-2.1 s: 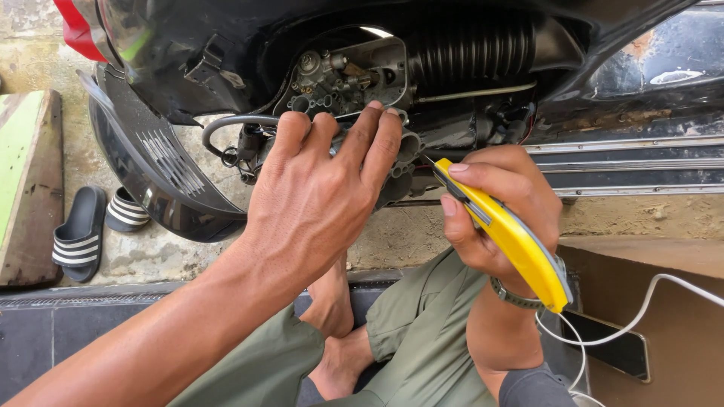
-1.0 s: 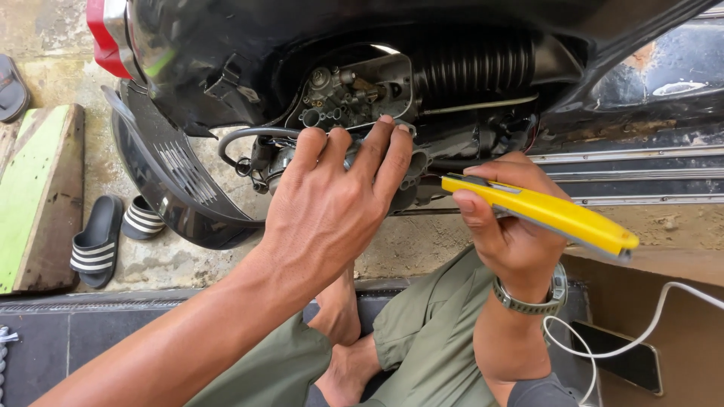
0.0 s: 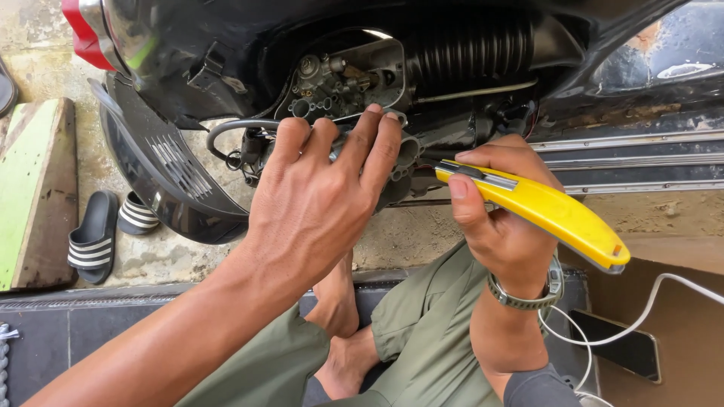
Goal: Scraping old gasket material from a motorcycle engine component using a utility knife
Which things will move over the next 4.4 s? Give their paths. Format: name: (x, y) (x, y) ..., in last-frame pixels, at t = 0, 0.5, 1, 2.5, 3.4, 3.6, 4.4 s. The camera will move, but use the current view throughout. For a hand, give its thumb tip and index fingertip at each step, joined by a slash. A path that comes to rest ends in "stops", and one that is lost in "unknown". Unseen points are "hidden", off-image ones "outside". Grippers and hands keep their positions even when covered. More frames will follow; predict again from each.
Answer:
yellow and grey utility knife: (534, 206) (510, 223) (547, 180) (562, 235) (527, 210) (553, 224) (512, 195)
left hand: (357, 143)/(382, 115) (354, 142)/(380, 109) (349, 141)/(379, 112) (357, 140)/(385, 116) (355, 143)/(380, 114) (352, 142)/(378, 113) (339, 145)/(382, 113)
right hand: (459, 174)/(466, 160) (445, 197)/(458, 180) (482, 170)/(494, 140) (510, 188)/(526, 177) (460, 202)/(492, 175) (486, 224)/(522, 199) (451, 173)/(454, 148)

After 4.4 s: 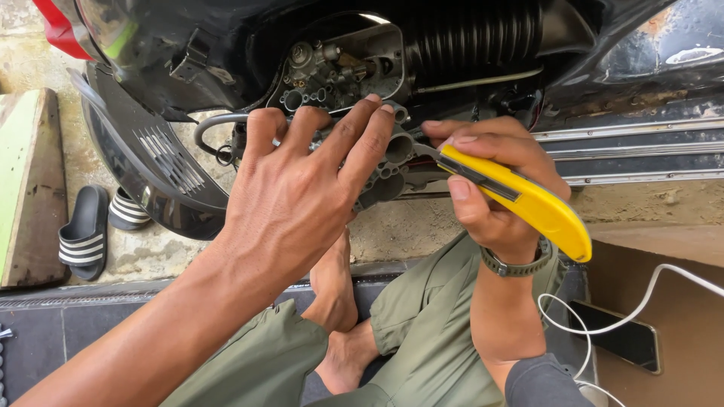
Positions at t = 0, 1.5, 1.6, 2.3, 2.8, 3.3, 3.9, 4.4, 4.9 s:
yellow and grey utility knife: (520, 196) (474, 224) (472, 230) (488, 222) (492, 221) (510, 216) (513, 219) (513, 222) (517, 225)
left hand: (334, 143)/(380, 107) (334, 169)/(375, 99) (334, 179)/(373, 100) (341, 202)/(375, 101) (331, 196)/(375, 101) (321, 187)/(376, 102) (318, 157)/(380, 99) stops
right hand: (455, 172)/(458, 145) (412, 187)/(448, 173) (409, 189)/(436, 180) (425, 178)/(457, 170) (428, 174)/(456, 167) (435, 171)/(456, 160) (435, 167)/(450, 156) stops

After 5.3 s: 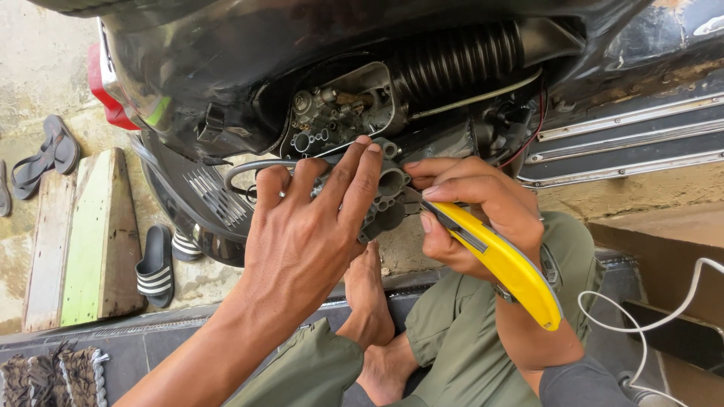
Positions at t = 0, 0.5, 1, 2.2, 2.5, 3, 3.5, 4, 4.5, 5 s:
yellow and grey utility knife: (500, 256) (505, 247) (502, 247) (511, 227) (510, 223) (511, 224) (512, 216) (509, 230) (527, 218) (519, 235)
left hand: (337, 216)/(370, 146) (320, 206)/(367, 147) (323, 211)/(366, 146) (338, 227)/(366, 146) (327, 221)/(365, 145) (321, 215)/(364, 144) (330, 226)/(365, 145) (331, 229)/(364, 146) (325, 221)/(366, 146) (331, 191)/(369, 147)
right hand: (423, 204)/(428, 194) (429, 212)/(452, 193) (418, 201)/(435, 192) (430, 206)/(432, 183) (430, 206)/(443, 187) (430, 208)/(439, 190) (433, 209)/(445, 186) (426, 213)/(434, 191) (444, 212)/(454, 187) (433, 213)/(444, 192)

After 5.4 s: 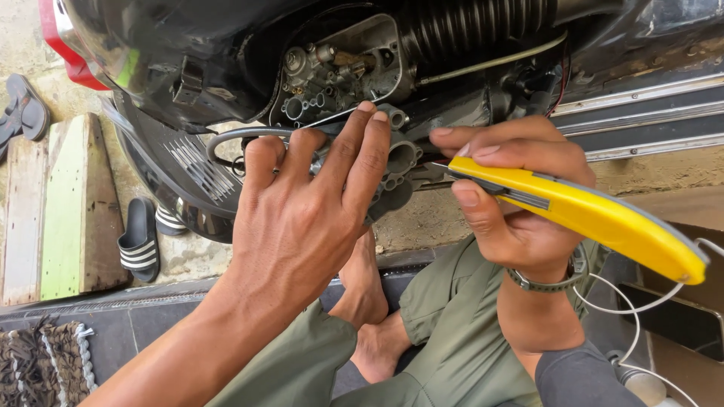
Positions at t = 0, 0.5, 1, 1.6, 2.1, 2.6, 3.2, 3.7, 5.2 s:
yellow and grey utility knife: (575, 210) (558, 212) (560, 224) (576, 198) (579, 192) (557, 221) (544, 227) (569, 200) (540, 236)
left hand: (327, 163)/(374, 112) (338, 156)/(376, 115) (353, 151)/(378, 117) (352, 151)/(374, 118) (348, 153)/(370, 116) (350, 149)/(372, 114) (354, 149)/(374, 113) (353, 148)/(373, 112) (319, 180)/(373, 109)
right hand: (464, 181)/(486, 154) (450, 184)/(471, 158) (449, 197)/(462, 158) (445, 176)/(473, 158) (442, 168)/(466, 163) (440, 176)/(460, 155) (439, 189)/(471, 176) (456, 196)/(489, 154) (466, 198)/(477, 188)

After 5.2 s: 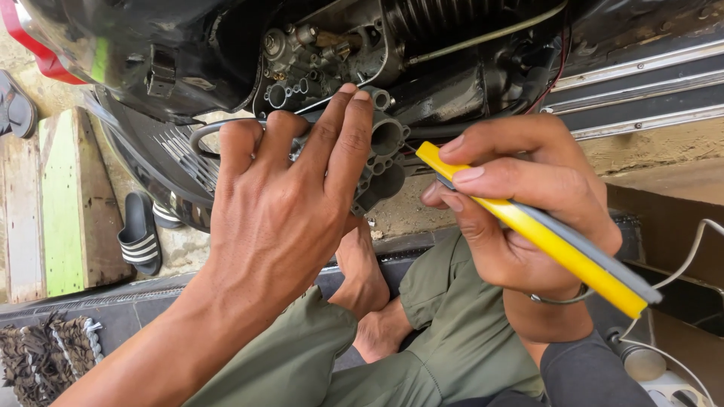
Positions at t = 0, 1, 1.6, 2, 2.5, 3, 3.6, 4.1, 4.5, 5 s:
yellow and grey utility knife: (534, 227) (557, 205) (562, 199) (552, 214) (543, 230) (534, 235) (566, 199) (634, 170) (514, 187) (497, 185)
left hand: (303, 172)/(355, 94) (305, 149)/(356, 93) (305, 160)/(353, 95) (317, 143)/(354, 96) (336, 142)/(355, 96) (337, 143)/(357, 98) (333, 142)/(355, 98) (294, 161)/(355, 94) (339, 204)/(365, 107) (328, 203)/(345, 102)
right hand: (455, 188)/(467, 177) (485, 213)/(509, 166) (470, 211)/(516, 160) (447, 202)/(527, 168) (456, 171)/(510, 212) (451, 198)/(490, 180) (445, 192)/(496, 141) (535, 165)/(592, 109) (429, 173)/(446, 144) (418, 175)/(423, 143)

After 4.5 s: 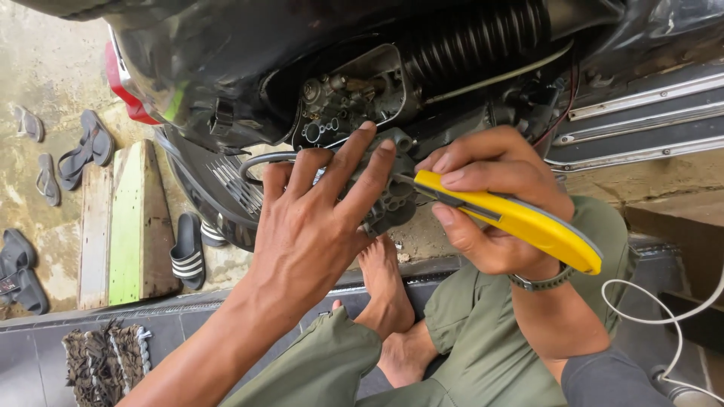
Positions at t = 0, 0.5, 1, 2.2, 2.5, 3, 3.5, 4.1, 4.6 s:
yellow and grey utility knife: (511, 217) (496, 215) (483, 232) (466, 243) (467, 240) (469, 244) (474, 263) outside hidden
grey metal carburetor body: (385, 187) (382, 185) (382, 186) (385, 183) (384, 183) (384, 182) (383, 186) (359, 299) outside
left hand: (364, 229)/(385, 148) (354, 228)/(369, 144) (357, 226)/(370, 145) (374, 235)/(368, 143) (370, 236)/(367, 143) (367, 235)/(366, 145) (357, 239)/(360, 168) (353, 350)/(337, 282) outside
right hand: (438, 204)/(450, 180) (429, 206)/(432, 179) (418, 214)/(420, 196) (408, 218)/(428, 202) (412, 220)/(424, 199) (409, 217)/(420, 202) (411, 240)/(427, 217) outside/(456, 405) unknown

